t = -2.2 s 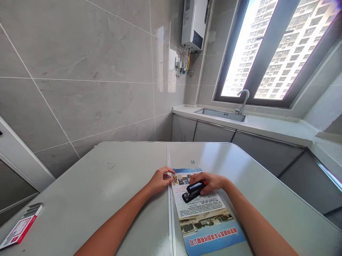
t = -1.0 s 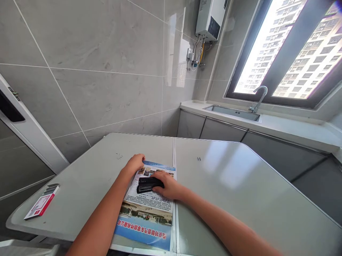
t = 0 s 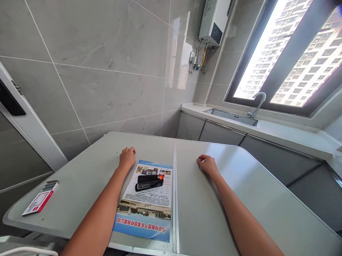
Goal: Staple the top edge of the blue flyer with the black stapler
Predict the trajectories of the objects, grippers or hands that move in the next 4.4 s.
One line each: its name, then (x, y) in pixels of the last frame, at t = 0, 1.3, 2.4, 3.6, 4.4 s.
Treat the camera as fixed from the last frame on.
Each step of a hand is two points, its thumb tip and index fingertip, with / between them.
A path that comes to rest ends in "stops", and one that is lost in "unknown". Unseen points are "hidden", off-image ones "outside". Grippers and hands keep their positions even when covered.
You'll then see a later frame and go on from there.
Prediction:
blue flyer: (148, 198) (148, 198) (148, 198) (148, 198) (157, 199)
left hand: (132, 156)/(135, 154) (152, 163)/(153, 164) (151, 164)/(152, 164) (153, 160)/(153, 163) (156, 163)/(156, 164)
right hand: (198, 161)/(198, 160) (170, 162)/(169, 164) (193, 159)/(193, 161) (174, 181)/(174, 180) (179, 186)/(175, 187)

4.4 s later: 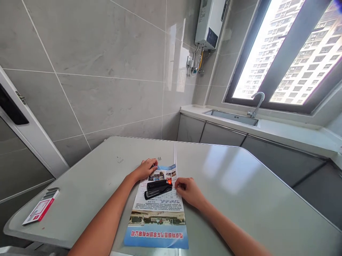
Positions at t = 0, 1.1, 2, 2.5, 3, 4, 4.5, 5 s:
blue flyer: (158, 204) (185, 201) (189, 201) stops
black stapler: (158, 188) (158, 188) (182, 186) (183, 181) (183, 182) (181, 182) (189, 169) (182, 175)
left hand: (157, 167)/(157, 168) (154, 165)/(163, 159) (163, 167)/(167, 168) (168, 177)/(170, 178) (167, 177)/(168, 178) (167, 177)/(167, 178) (168, 166)/(170, 167) (166, 160)/(171, 171)
right hand: (180, 190)/(176, 191) (201, 187)/(200, 186) (184, 190)/(181, 182) (188, 175)/(187, 175) (195, 174)/(202, 182) (182, 188)/(180, 177) (193, 172)/(189, 167) (190, 177)/(181, 176)

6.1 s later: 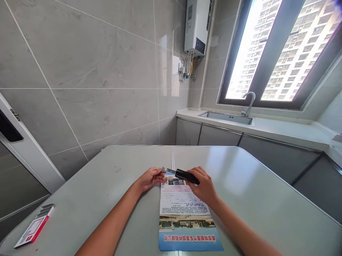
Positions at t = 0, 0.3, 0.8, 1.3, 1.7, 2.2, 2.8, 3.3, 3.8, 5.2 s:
black stapler: (186, 176) (181, 193) (180, 194) (180, 195) (180, 195) (180, 196) (182, 195) (182, 195) (182, 195) (184, 181)
small staple strips: (154, 168) (154, 168) (154, 168) (154, 168) (154, 168) (154, 168) (154, 168) (156, 168) (159, 168) (169, 174)
small staple strips: (164, 169) (163, 168) (164, 168) hidden hidden hidden (204, 168) (203, 166) hidden (203, 165)
left hand: (163, 169)/(165, 173) (162, 168)/(165, 171) (164, 168)/(167, 173) (177, 181)/(177, 187) (176, 180)/(178, 179) (176, 179)/(178, 178) (153, 170)/(156, 166) (152, 172)/(158, 171) (159, 168)/(161, 169) (171, 175)/(173, 174)
right hand: (188, 178)/(186, 174) (182, 195)/(180, 187) (183, 202)/(181, 191) (180, 197)/(172, 177) (180, 188)/(174, 178) (182, 185)/(175, 180) (206, 171)/(202, 167) (204, 173)/(201, 170) (202, 173)/(199, 168) (184, 184)/(182, 175)

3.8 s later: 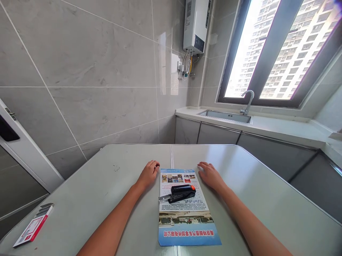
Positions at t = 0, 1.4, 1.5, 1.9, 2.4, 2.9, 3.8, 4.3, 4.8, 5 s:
black stapler: (181, 193) (182, 179) (182, 180) (182, 180) (183, 180) (183, 181) (183, 181) (186, 180) (181, 188) (185, 175)
small staple strips: (158, 167) (168, 172) hidden hidden hidden hidden hidden hidden hidden hidden
left hand: (157, 166)/(160, 167) (169, 174)/(172, 172) (170, 174)/(172, 171) (167, 169)/(171, 170) (169, 173)/(175, 171) (173, 183)/(175, 180) (172, 183)/(175, 184) (169, 181)/(172, 182) (175, 187)/(173, 184) (171, 175)/(172, 172)
right hand: (201, 171)/(198, 166) (182, 182)/(180, 174) (182, 183)/(180, 175) (182, 184)/(179, 177) (182, 183)/(180, 174) (182, 183)/(180, 176) (182, 185)/(180, 177) (185, 183)/(183, 175) (180, 192)/(176, 183) (185, 176)/(183, 169)

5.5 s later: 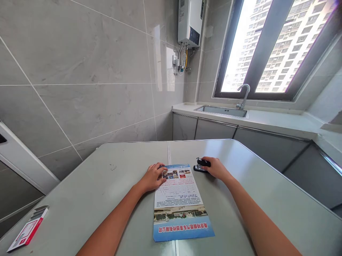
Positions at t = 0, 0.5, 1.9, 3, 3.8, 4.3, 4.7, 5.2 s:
blue flyer: (178, 200) (177, 203) (176, 203) (176, 203) (176, 203) (177, 199) (202, 197) (207, 195)
black stapler: (203, 165) (197, 168) (192, 166) (191, 167) (190, 164) (179, 180) (198, 179) (206, 180)
left hand: (165, 180)/(168, 171) (164, 182)/(168, 173) (165, 183)/(167, 177) (164, 183)/(167, 177) (163, 182)/(166, 175) (154, 166)/(159, 166) (153, 168)/(159, 169) (151, 169)/(158, 169)
right hand: (203, 167)/(200, 163) (196, 171)/(192, 167) (194, 168)/(187, 166) (192, 169)/(188, 170) (194, 168)/(193, 166) (185, 187)/(182, 182) (206, 186)/(195, 176) (206, 160)/(207, 165)

